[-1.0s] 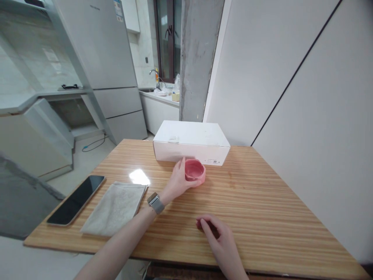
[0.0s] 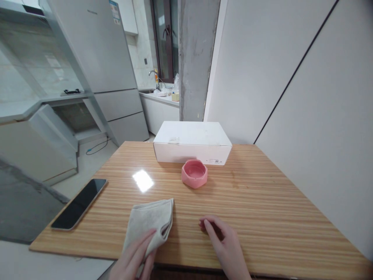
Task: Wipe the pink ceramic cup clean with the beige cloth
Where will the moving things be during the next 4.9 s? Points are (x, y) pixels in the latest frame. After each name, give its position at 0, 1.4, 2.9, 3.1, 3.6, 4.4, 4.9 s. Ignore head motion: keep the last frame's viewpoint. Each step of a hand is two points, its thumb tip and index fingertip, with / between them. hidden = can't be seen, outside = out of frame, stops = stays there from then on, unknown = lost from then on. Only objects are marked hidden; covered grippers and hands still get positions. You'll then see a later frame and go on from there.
pink ceramic cup: (194, 173) (196, 173) (195, 172) (198, 181) (197, 182) (196, 186) (200, 188)
beige cloth: hidden hidden (209, 166) (209, 170) (206, 169) (204, 177) (209, 178)

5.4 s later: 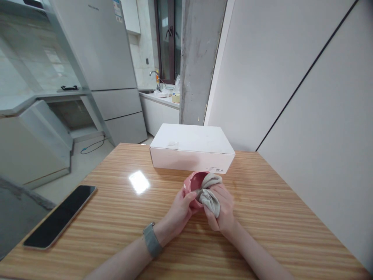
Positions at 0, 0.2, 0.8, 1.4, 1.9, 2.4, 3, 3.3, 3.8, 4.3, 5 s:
pink ceramic cup: (197, 190) (199, 196) (195, 206) (196, 194) (197, 202) (199, 193) (194, 206) (196, 198) (196, 198) (192, 205) (195, 205)
beige cloth: (210, 195) (212, 198) (207, 199) (207, 195) (211, 196) (208, 193) (208, 210) (208, 197) (209, 202) (204, 210) (210, 208)
left hand: (199, 192)/(200, 186) (192, 182)/(205, 186) (191, 183)/(200, 187) (189, 180)/(201, 181) (192, 184)/(203, 189) (195, 187)/(198, 189) (193, 183)/(202, 186) (192, 184)/(195, 189) (188, 179)/(202, 184) (191, 183)/(198, 186) (189, 179)/(203, 186)
right hand: (206, 203)/(203, 204) (209, 206)/(206, 209) (207, 207)/(204, 214) (201, 201)/(198, 207) (207, 201)/(211, 212) (201, 198)/(199, 204) (203, 225)/(207, 226) (201, 207)/(203, 213) (203, 210)/(207, 217) (199, 225)/(202, 227) (206, 219)/(210, 225)

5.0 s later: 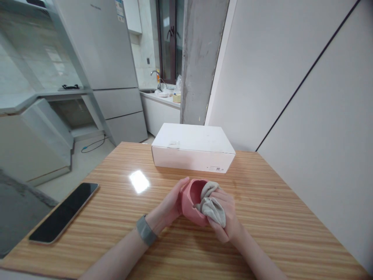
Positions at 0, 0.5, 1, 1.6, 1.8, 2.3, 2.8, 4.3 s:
pink ceramic cup: (196, 202) (193, 207) (197, 191) (196, 209) (196, 202) (198, 199) (192, 209) (200, 200)
beige cloth: (212, 205) (206, 210) (206, 197) (209, 214) (207, 202) (209, 204) (208, 211) hidden
left hand: (190, 177)/(204, 184) (193, 184)/(201, 187) (192, 181)/(201, 177) (195, 185)/(203, 188) (193, 183)/(200, 186) (191, 181)/(203, 185) (192, 186)/(198, 192) (190, 181)/(202, 188)
right hand: (207, 215)/(211, 221) (203, 225)/(205, 226) (200, 207)/(200, 211) (206, 228)/(210, 230) (203, 214)/(205, 218) (205, 214)/(202, 215) (204, 224)/(208, 228) unknown

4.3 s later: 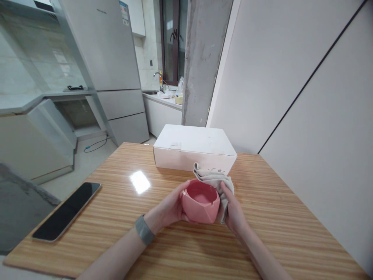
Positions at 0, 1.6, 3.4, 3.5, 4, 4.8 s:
pink ceramic cup: (200, 202) hidden (196, 190) (197, 191) (206, 205) (201, 193)

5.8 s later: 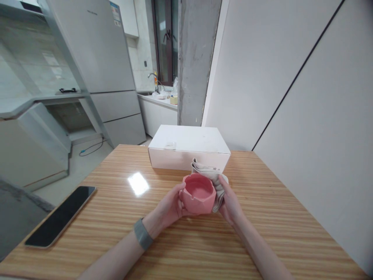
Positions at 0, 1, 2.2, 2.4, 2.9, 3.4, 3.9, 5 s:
pink ceramic cup: (199, 194) (200, 206) (199, 203) (200, 200) (197, 192) (199, 203) (196, 189) (198, 190)
right hand: (217, 174)/(207, 174) (212, 177)/(206, 182) (216, 177)/(205, 177) (215, 178)/(206, 176) (214, 179)/(208, 175) (214, 177)/(206, 180) (212, 181)/(206, 174) (214, 179)/(208, 174)

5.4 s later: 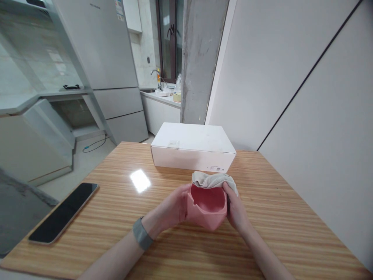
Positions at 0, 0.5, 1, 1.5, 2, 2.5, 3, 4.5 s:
pink ceramic cup: (207, 207) (205, 201) (204, 201) (204, 202) (201, 194) (201, 206) (198, 188) (203, 194)
left hand: (194, 189)/(205, 194) (192, 187)/(201, 188) (192, 186)/(204, 190) (192, 190)/(201, 194) (193, 187)/(201, 190) (190, 187)/(201, 192) (191, 187)/(197, 185) (198, 190)/(203, 189)

